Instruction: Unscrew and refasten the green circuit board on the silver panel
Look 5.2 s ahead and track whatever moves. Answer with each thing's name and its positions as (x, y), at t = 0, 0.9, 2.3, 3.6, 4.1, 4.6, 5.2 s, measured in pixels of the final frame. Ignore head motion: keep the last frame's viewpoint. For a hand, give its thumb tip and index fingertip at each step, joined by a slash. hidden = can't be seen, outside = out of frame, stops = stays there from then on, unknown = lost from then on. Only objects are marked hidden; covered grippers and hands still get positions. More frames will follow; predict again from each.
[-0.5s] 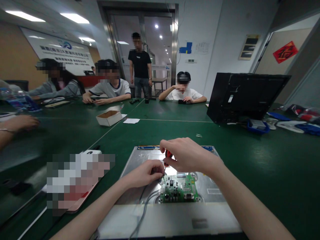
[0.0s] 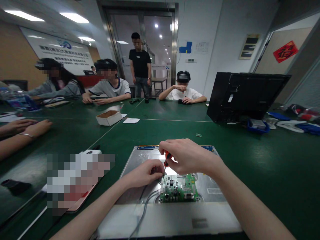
right hand: (170, 162)/(163, 157) (165, 157)/(166, 153) (168, 162)/(164, 155) (167, 159)/(163, 156) (167, 161)/(164, 156) (161, 162)/(165, 156) (164, 161)/(164, 154)

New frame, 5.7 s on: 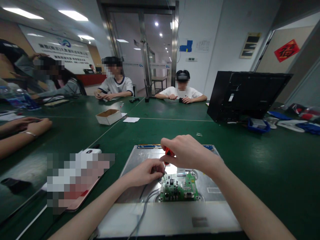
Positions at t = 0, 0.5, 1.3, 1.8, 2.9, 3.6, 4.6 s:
right hand: (163, 158)/(165, 152) (157, 155)/(163, 151) (162, 160)/(159, 157) (159, 157)/(167, 154) (164, 161)/(160, 152) (161, 161)/(163, 155) (164, 155)/(165, 152)

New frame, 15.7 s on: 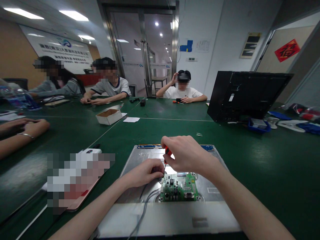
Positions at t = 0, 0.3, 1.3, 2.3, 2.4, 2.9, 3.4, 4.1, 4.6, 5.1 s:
orange and black screwdriver: (167, 153) (168, 153) (167, 153) (166, 153) (166, 153) (166, 153) (166, 153) (167, 153) (167, 152) (172, 147)
left hand: (163, 176)/(162, 176) (162, 175)/(163, 176) (163, 176)/(162, 176) (163, 176)/(162, 176) (163, 176)/(162, 176) (163, 175)/(162, 176) (164, 175)/(162, 177) (164, 176)/(163, 176) (163, 176)/(163, 176) (160, 165)/(164, 163)
right hand: (167, 156)/(166, 151) (164, 153)/(166, 149) (166, 154)/(164, 150) (165, 155)/(163, 151) (166, 155)/(163, 151) (165, 153)/(163, 150) (161, 155)/(164, 149) (163, 155)/(164, 151) (164, 154)/(164, 149) (167, 149)/(169, 143)

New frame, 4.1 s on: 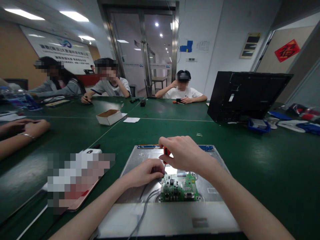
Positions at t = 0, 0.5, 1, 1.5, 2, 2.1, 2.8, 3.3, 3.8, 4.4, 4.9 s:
orange and black screwdriver: (166, 153) (167, 152) (172, 147) (173, 147) (175, 151) (176, 153) (183, 158) stops
left hand: (164, 176)/(163, 176) (163, 177)/(164, 176) (160, 165)/(164, 163) (160, 167)/(162, 168) (155, 163)/(159, 165) (155, 164)/(159, 165) (162, 176)/(163, 177) (160, 197)/(163, 199) (162, 197)/(163, 202) (162, 197)/(163, 202) (159, 200)/(162, 204)
right hand: (163, 155)/(164, 151) (164, 154)/(164, 149) (167, 149)/(169, 143) (167, 149)/(169, 143) (170, 155)/(170, 148) (172, 157)/(171, 151) (178, 164)/(177, 156) stops

